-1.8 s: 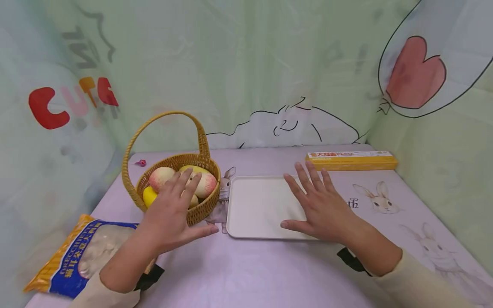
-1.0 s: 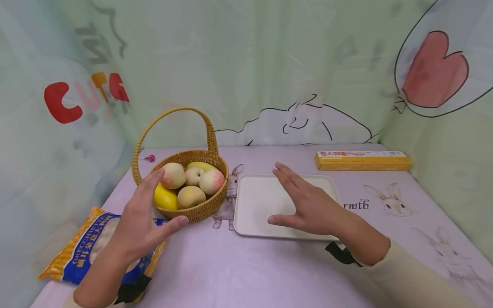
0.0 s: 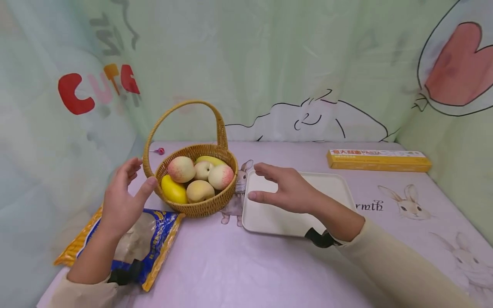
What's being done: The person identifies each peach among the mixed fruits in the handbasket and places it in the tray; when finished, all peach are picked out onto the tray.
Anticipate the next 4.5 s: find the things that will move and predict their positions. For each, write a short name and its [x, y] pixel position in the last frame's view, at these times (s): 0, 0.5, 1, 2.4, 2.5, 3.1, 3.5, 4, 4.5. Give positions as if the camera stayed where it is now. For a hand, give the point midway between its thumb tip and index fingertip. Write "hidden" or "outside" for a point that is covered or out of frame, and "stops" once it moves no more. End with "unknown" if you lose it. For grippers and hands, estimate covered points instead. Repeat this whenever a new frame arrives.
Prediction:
right hand: [263, 181] [248, 175] [232, 162] [208, 155] [207, 156] [196, 160] [191, 165] [188, 169] [190, 174]

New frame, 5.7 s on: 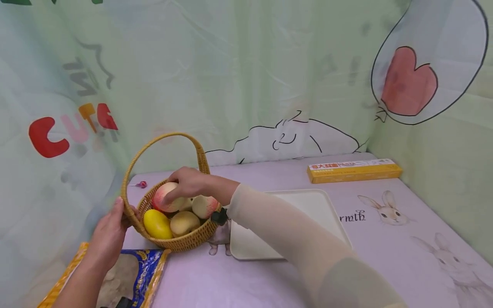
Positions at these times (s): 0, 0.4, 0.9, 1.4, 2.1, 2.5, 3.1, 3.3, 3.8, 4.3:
pink and cream peach: [169, 198] [178, 194] [191, 186] [212, 177] [234, 175] [241, 183] [241, 195] [241, 196] stops
right hand: [177, 195] [184, 191] [197, 183] [219, 174] [242, 172] [249, 180] [250, 191] [249, 193] [248, 194] [249, 183]

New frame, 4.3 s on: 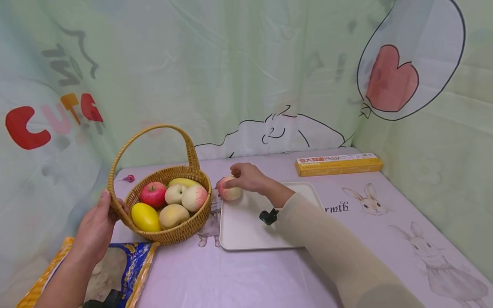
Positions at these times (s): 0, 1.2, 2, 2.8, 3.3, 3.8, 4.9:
pink and cream peach: [195, 198] [195, 198] [195, 198] [195, 198] [194, 198] [193, 199] [195, 187]
right hand: [238, 177] [226, 170] [210, 172] [199, 185] [200, 191] [201, 197] [204, 184]

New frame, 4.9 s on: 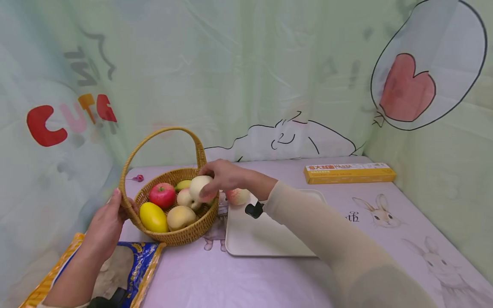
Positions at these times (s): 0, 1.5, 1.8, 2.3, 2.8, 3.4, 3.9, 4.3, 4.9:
pink and cream peach: [203, 189] [243, 178] [251, 179] [260, 183] [261, 192] stops
right hand: [211, 187] [254, 176] [262, 175] [272, 180] [272, 186] [270, 187] [269, 180] [259, 172] [232, 176]

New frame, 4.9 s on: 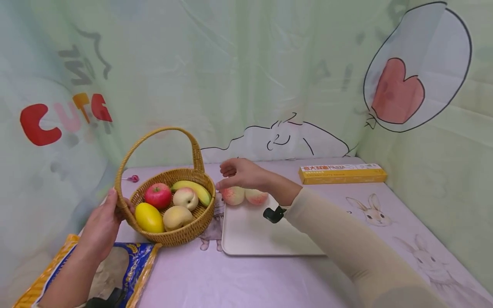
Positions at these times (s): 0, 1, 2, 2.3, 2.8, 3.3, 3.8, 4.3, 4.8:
pink and cream peach: [186, 199] [186, 199] [185, 199] [184, 200] [184, 199] [182, 187] [190, 181] [218, 174] [246, 174]
right hand: [229, 176] [196, 184] [194, 193] [193, 196] [195, 193] [197, 182] [201, 177] [230, 170] [259, 170]

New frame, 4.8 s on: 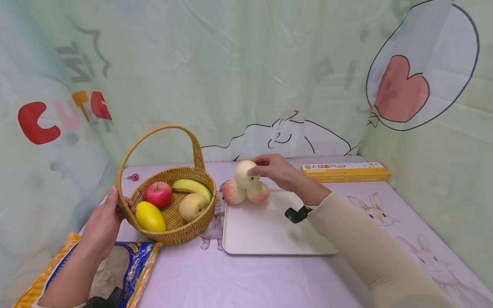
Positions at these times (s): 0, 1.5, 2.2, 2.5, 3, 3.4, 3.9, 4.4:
pink and cream peach: [246, 174] [283, 187] [282, 191] [299, 204] stops
right hand: [260, 169] [296, 180] [294, 184] [294, 183] [298, 176] [290, 169] [280, 168] [267, 168]

